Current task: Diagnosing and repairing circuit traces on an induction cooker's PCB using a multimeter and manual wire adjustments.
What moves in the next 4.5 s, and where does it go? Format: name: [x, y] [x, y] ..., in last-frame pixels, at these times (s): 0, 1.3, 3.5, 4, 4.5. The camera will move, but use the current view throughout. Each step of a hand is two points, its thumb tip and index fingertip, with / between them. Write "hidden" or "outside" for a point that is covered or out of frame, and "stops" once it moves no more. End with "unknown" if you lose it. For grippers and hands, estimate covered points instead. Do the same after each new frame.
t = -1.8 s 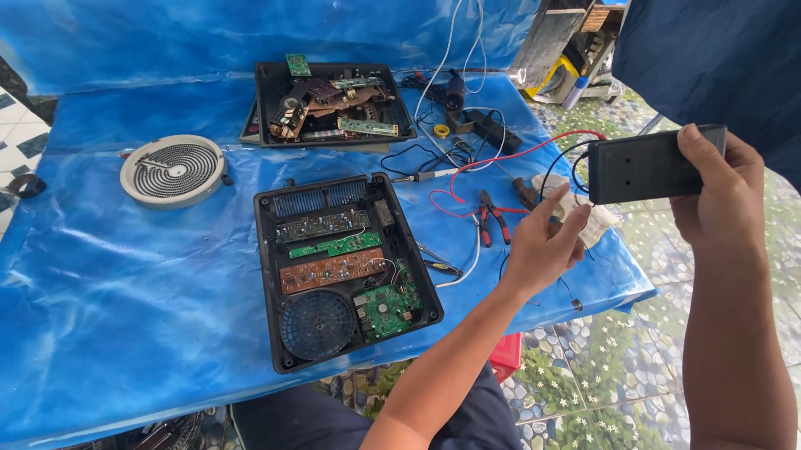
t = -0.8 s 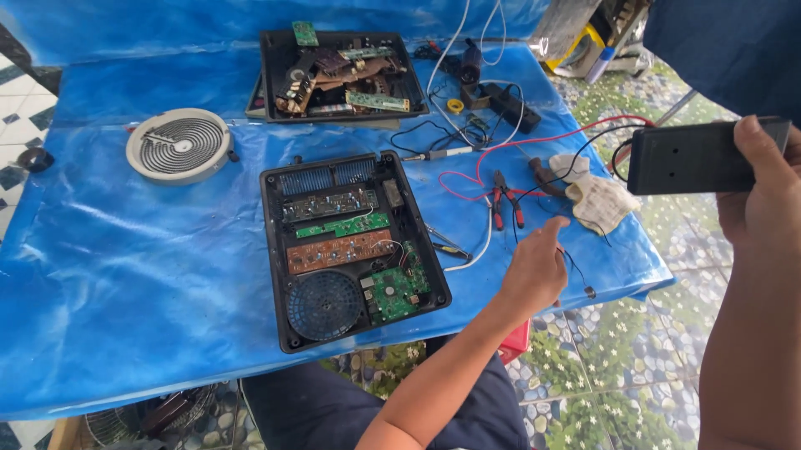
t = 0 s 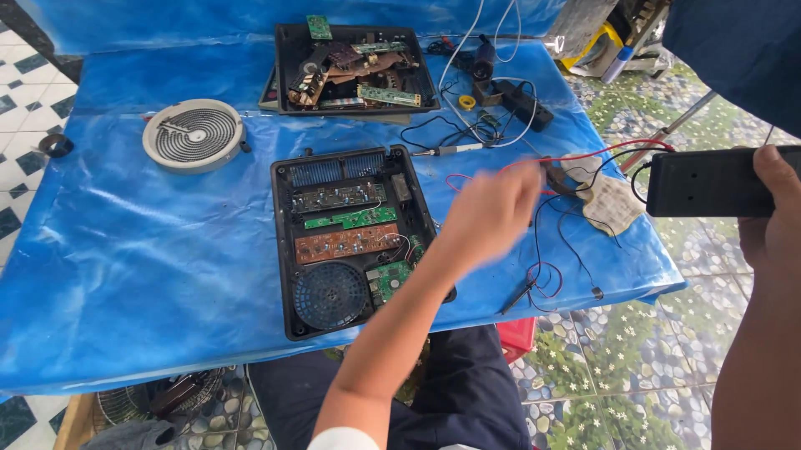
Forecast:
black digital multimeter: [726, 183] [713, 247] hidden hidden hidden
red test probe with lead: hidden hidden hidden [411, 150] [393, 180]
black test probe with lead: [516, 296] [516, 296] hidden [477, 200] hidden
left hand: [539, 188]/[532, 208] [433, 1]/outside [584, 90]/[584, 72] [550, 98]/[531, 94] [397, 101]/[386, 115]
right hand: [753, 148]/[771, 150] [742, 221]/[739, 227] unknown

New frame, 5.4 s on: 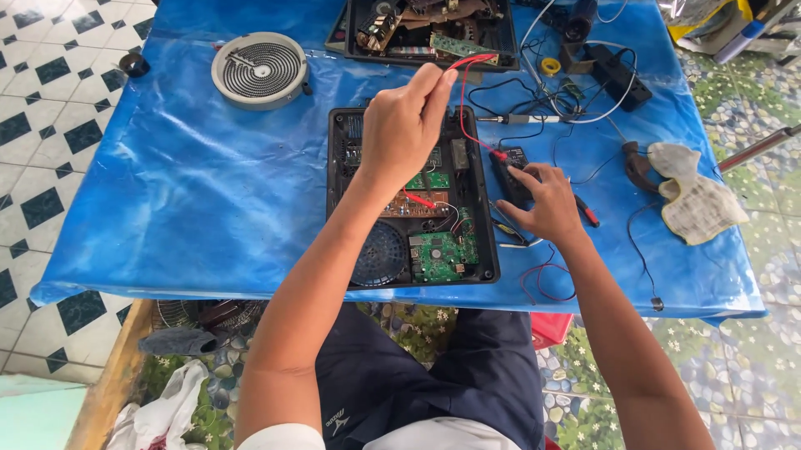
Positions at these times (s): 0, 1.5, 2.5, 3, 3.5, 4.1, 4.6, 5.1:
red test probe with lead: [421, 200] [428, 203] [396, 204] [382, 171] [390, 136] [341, 123] [325, 111] [311, 131]
black test probe with lead: hidden hidden hidden [423, 107] [422, 117] [388, 99] [380, 117] [369, 134]
left hand: [448, 82]/[436, 105] [475, 71]/[460, 99] [435, 55]/[438, 93] [408, 93]/[414, 108] [380, 138]/[381, 163] [353, 122]/[345, 136] [325, 101]/[334, 112] [311, 124]/[325, 135]
right hand: [499, 204]/[510, 171] [503, 149]/[501, 149] [395, 159]/[396, 165] [408, 118]/[419, 138] [426, 106]/[412, 118] [391, 88]/[381, 87] [371, 114]/[371, 121] [360, 128]/[364, 132]

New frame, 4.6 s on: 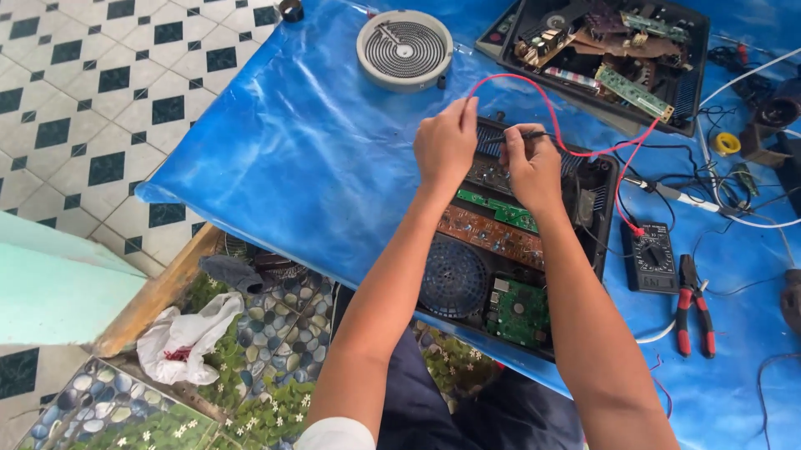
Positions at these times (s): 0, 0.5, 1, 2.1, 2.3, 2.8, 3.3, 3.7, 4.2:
red test probe with lead: [466, 110] [439, 125] [448, 128] [456, 132] stops
black test probe with lead: [519, 136] [499, 149] stops
left hand: [472, 100]/[472, 114] [443, 119]/[452, 134] [451, 121]/[463, 132] [459, 125]/[464, 140] [458, 124]/[465, 140] [463, 127]/[468, 142] stops
right hand: [512, 129]/[507, 136] [492, 141]/[494, 145] [485, 153]/[486, 153] [485, 149]/[485, 154] [481, 153]/[482, 157] [484, 151]/[485, 154] [492, 147]/[494, 150] [492, 147]/[493, 151] [486, 150]/[495, 146]

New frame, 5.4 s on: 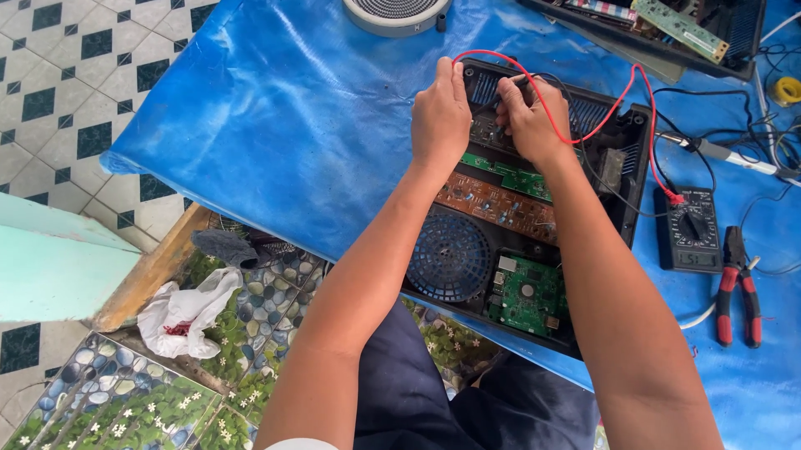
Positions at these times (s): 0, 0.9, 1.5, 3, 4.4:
black test probe with lead: [511, 86] [510, 81] [509, 82] [488, 82] [487, 83]
right hand: [501, 81]/[499, 96] [501, 72]/[499, 93] [500, 73]/[498, 92] [475, 87]/[479, 93] [474, 88]/[477, 92]

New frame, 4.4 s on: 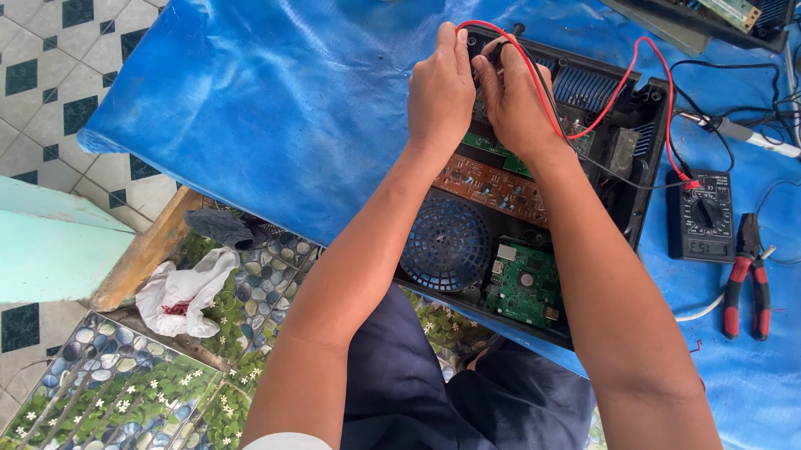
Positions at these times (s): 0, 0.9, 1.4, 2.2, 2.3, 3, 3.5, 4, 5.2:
black test probe with lead: [492, 55] [495, 56] [496, 56] [502, 57] [501, 58] [501, 59] [513, 53] stops
left hand: [464, 39]/[464, 49] [462, 38]/[463, 55] [465, 39]/[468, 55] [469, 41]/[468, 61] [470, 43]/[468, 60] [469, 43]/[468, 62] [471, 38]/[474, 58] stops
right hand: [477, 61]/[481, 66] [479, 61]/[483, 63] [480, 63]/[483, 63] [487, 63]/[495, 73] [485, 65]/[492, 75] [483, 65]/[492, 76] [498, 53]/[502, 56] stops

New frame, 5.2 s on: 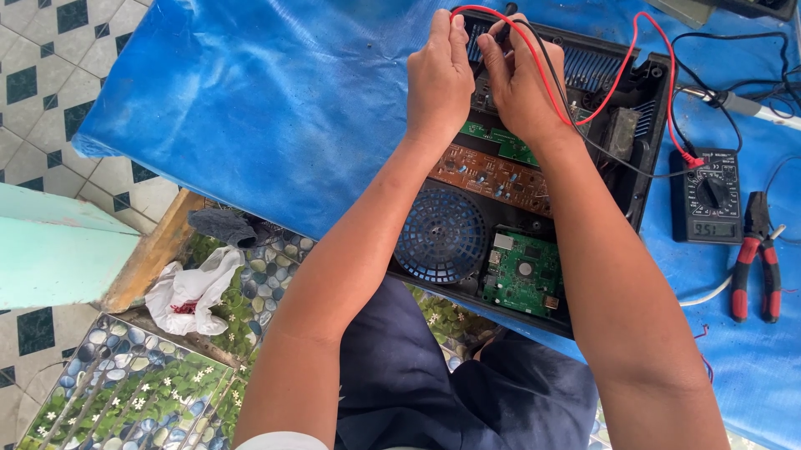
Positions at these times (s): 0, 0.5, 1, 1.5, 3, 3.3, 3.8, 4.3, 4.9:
red test probe with lead: [452, 27] [453, 27] [453, 28] [454, 28] [457, 48] [458, 48] [457, 49] [459, 51] [471, 50]
black test probe with lead: [501, 35] [505, 33] [504, 35] [505, 33] [512, 35] [510, 37] [509, 37] [517, 35] [522, 34]
left hand: [461, 27]/[465, 41] [461, 25]/[465, 43] [463, 27]/[467, 41] [462, 27]/[467, 44] [474, 29]/[467, 61] [474, 32]/[469, 60] [474, 33]/[471, 57] [477, 31]/[470, 64] [488, 33]/[482, 59]
right hand: [482, 38]/[486, 44] [486, 35]/[491, 41] [484, 39]/[492, 43] [485, 38]/[493, 40] [494, 39]/[506, 49] [490, 42]/[504, 55] [490, 42]/[503, 55] [499, 38]/[506, 43] [502, 35]/[513, 44]

